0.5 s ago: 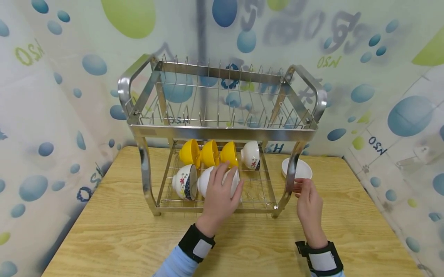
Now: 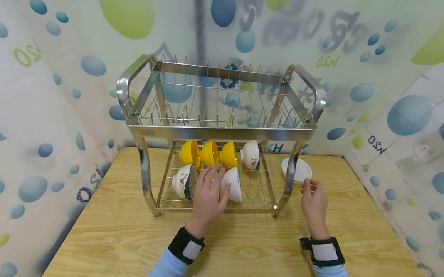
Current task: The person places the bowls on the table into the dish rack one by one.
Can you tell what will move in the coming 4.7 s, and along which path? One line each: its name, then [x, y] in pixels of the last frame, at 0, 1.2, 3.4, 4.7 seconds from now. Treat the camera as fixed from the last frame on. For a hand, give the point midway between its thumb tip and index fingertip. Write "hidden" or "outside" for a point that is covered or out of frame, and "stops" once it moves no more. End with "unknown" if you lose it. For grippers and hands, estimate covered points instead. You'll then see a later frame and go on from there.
plain white bowl: [297, 170] [297, 170] hidden [317, 183]
left hand: [224, 178] [196, 175] [177, 169] [201, 165]

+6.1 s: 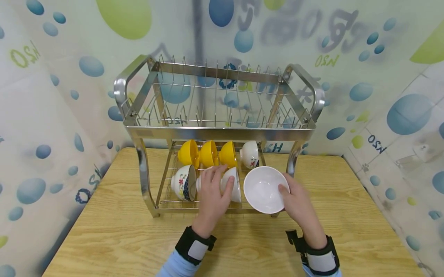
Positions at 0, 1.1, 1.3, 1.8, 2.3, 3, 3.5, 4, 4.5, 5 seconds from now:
plain white bowl: [266, 189] [249, 188] [248, 188] [244, 192] [243, 195] [245, 191] [243, 187] [239, 183] [243, 181] [253, 181]
left hand: [227, 172] [228, 171] [226, 170] [228, 175] [229, 177] [229, 176] [226, 174] [221, 171] [227, 169] [245, 171]
right hand: [275, 180] [257, 177] [256, 177] [252, 179] [251, 182] [262, 179] [280, 185] [282, 189] [277, 192] [276, 193]

